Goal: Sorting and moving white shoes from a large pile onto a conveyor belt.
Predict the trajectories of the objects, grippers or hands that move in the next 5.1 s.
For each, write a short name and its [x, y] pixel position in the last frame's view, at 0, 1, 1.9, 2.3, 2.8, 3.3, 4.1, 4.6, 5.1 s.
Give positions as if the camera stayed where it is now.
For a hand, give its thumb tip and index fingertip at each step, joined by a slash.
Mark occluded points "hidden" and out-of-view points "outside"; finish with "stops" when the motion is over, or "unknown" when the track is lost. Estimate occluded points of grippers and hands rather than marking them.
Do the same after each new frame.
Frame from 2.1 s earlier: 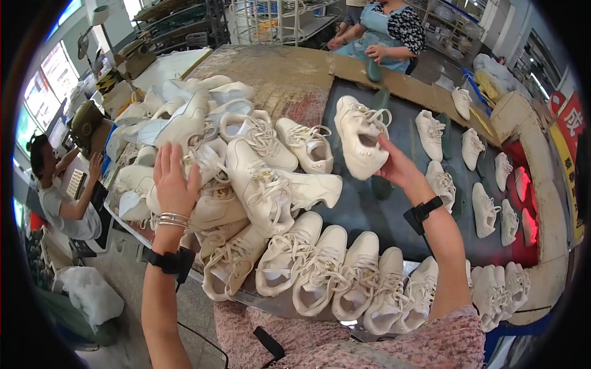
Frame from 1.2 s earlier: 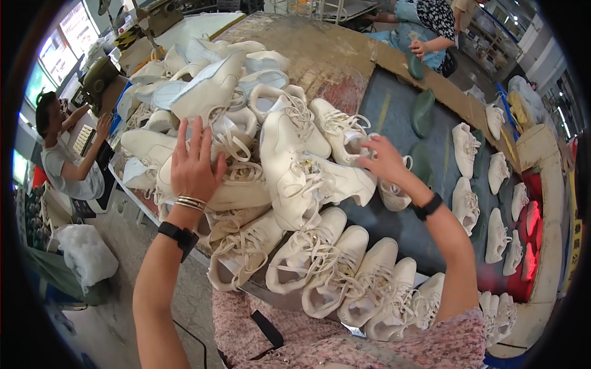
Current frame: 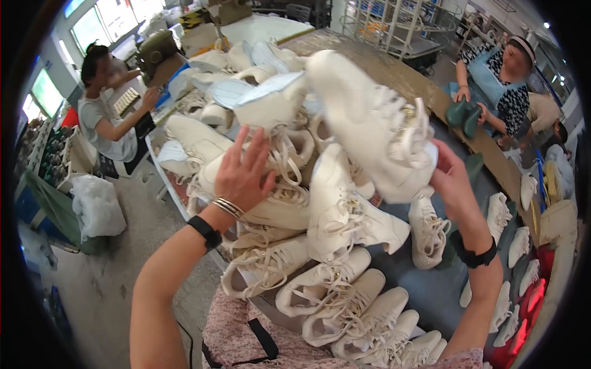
white lace-up sneaker: [427, 231] [427, 231] [427, 231] [427, 231] [443, 240] [459, 273] stops
white lace-up sneaker: [374, 129] [240, 142] [255, 135] stops
white lace-up sneaker: hidden [288, 56] [500, 175] [476, 177] stops
white lace-up sneaker: hidden hidden hidden hidden hidden [328, 85] [328, 85] [298, 56] [413, 126]
left hand: [267, 173]/[267, 142] [238, 171]/[220, 141] [237, 159]/[221, 125] [238, 155]/[221, 120] [241, 154]/[226, 122] [244, 158]/[228, 124] [255, 165]/[241, 133] [254, 169]/[242, 135] [249, 163]/[235, 130]
right hand: [421, 165]/[417, 144] [318, 89]/[300, 66] [474, 180]/[465, 184] [455, 194]/[462, 195] [428, 257]/[452, 234] [443, 209]/[457, 194] [339, 89]/[346, 88] [328, 66]/[332, 47] [451, 142]/[446, 124]

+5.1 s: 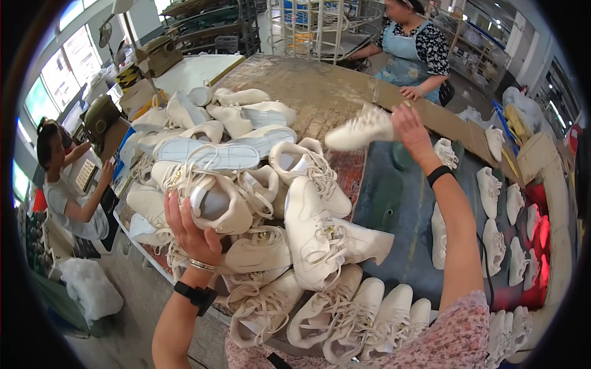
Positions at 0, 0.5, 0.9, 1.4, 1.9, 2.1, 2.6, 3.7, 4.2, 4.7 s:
white lace-up sneaker: [362, 129] [373, 151] [381, 146] [404, 150] stops
white lace-up sneaker: [312, 234] [312, 234] [312, 234] [312, 234] [312, 234] [312, 238] [345, 197] [395, 217] stops
white lace-up sneaker: [363, 243] [363, 243] [363, 243] [363, 243] [363, 243] [363, 243] [363, 243] [364, 236] [307, 271] [296, 297]
left hand: [210, 227]/[186, 197] [208, 227]/[185, 197] [208, 226]/[185, 195] [211, 224]/[186, 194] [211, 218]/[187, 191] [213, 216]/[190, 189] [206, 215]/[184, 190] [214, 212]/[192, 187] [208, 204]/[189, 176] [246, 340]/[246, 332]
right hand: [404, 132]/[394, 117] [358, 161]/[349, 144] [375, 160]/[364, 155] [353, 160]/[346, 153] [328, 282]/[337, 249] [333, 275]/[337, 240] [375, 209]/[375, 195] [390, 241]/[384, 229] [312, 277]/[317, 266] [304, 303]/[305, 285]

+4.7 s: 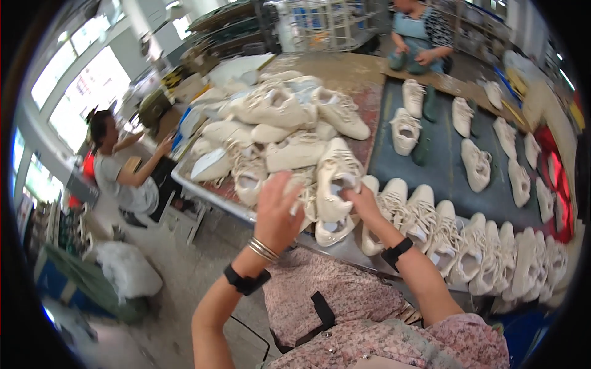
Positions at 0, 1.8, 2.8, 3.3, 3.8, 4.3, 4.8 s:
white lace-up sneaker: [337, 180] [349, 174] [346, 169] [347, 172] [325, 186] [342, 176] [340, 171]
left hand: [297, 206]/[299, 185] [259, 255]/[260, 253] outside [287, 291]/[309, 285] [301, 267]/[296, 260] [299, 238]/[297, 237] [284, 275]/[285, 275]
right hand: [344, 191]/[345, 184] [364, 187]/[358, 183] [361, 177]/[357, 174] [360, 182]/[357, 178] [337, 201]/[342, 197] [351, 192]/[351, 187] [353, 187]/[352, 181]

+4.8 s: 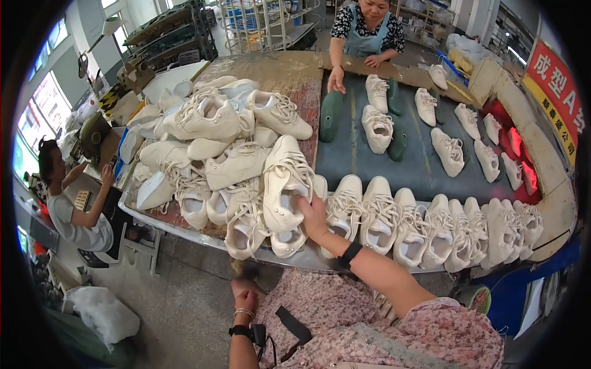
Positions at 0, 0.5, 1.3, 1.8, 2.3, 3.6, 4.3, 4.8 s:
white lace-up sneaker: [286, 183] [292, 184] [335, 106] [337, 133] [351, 139] stops
white lace-up sneaker: hidden hidden [240, 91] [240, 91] [240, 91] [276, 75] [337, 99] [342, 89]
green shoe last: hidden hidden [341, 81] [341, 81] [341, 81] [341, 81] [341, 81] [358, 92]
left hand: [252, 291]/[253, 291] [214, 224]/[211, 211] [259, 182]/[254, 163] [261, 182]/[257, 165] [261, 182]/[258, 165] [260, 189]/[256, 175] [253, 194]/[250, 178] [252, 196]/[248, 180]
right hand: [302, 197]/[300, 191] [303, 199]/[300, 192] [338, 107]/[339, 111] [343, 135]/[346, 123] [297, 128]/[291, 108] [300, 75]/[293, 65] [331, 104]/[337, 91] [358, 100]/[370, 92]

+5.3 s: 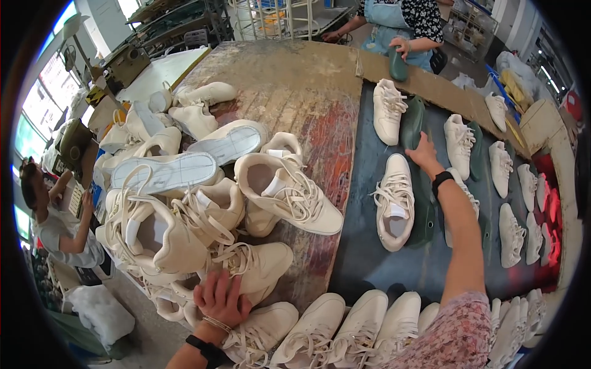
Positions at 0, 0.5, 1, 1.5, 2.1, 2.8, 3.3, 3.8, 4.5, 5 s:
white lace-up sneaker: [466, 201] [466, 201] [466, 201] [466, 201] [466, 201] [466, 201] [466, 201] [466, 201] [477, 212] [477, 208]
white lace-up sneaker: [395, 202] [395, 202] [395, 202] [408, 216] [437, 250] stops
white lace-up sneaker: [389, 112] [391, 114] [417, 138] stops
green shoe last: [413, 123] [429, 129] stops
left hand: [242, 297]/[235, 278] [240, 295]/[234, 274] [242, 281]/[237, 260] [248, 277]/[242, 257] [247, 273]/[242, 254] [239, 269]/[236, 249] [232, 267]/[226, 247] [226, 268]/[221, 250] [220, 293]/[215, 278] [221, 287]/[217, 272]
right hand: [409, 151]/[423, 132] [386, 144]/[385, 131] [422, 203]/[432, 192] [401, 247]/[408, 229] [313, 340]/[311, 328] [318, 359]/[315, 353] [313, 346]/[306, 343] [315, 346]/[307, 340] [467, 238]/[475, 223] [465, 234]/[473, 226]

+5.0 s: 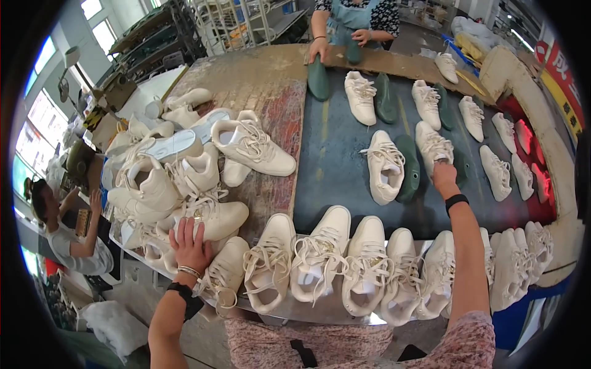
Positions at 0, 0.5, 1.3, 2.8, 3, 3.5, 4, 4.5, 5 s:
white lace-up sneaker: [434, 149] [437, 164] [448, 176] stops
white lace-up sneaker: [224, 272] [224, 272] [224, 272] [220, 280] [222, 275] [238, 258] [238, 273] stops
white lace-up sneaker: [319, 254] [319, 254] [319, 254] [319, 254] [319, 254] [319, 254] [319, 254] [323, 247] [285, 249]
white lace-up sneaker: [365, 266] [365, 266] [355, 279] [337, 294] [341, 284] [352, 283] [355, 289] [356, 279] [356, 279]
left hand: [206, 242]/[200, 224] [213, 242]/[207, 225] [216, 248]/[211, 230] [214, 314]/[199, 300] [216, 309]/[202, 298] [236, 281]/[228, 282] [269, 295]/[263, 284] [317, 294]/[320, 282] [294, 312]/[282, 298]
right hand: [431, 177]/[438, 168] [424, 195]/[428, 183] [346, 259]/[335, 238] [341, 259]/[336, 253] [313, 300]/[310, 287] [321, 294]/[323, 283] [369, 273]/[368, 259] [383, 343]/[388, 331] [393, 319]/[395, 308]

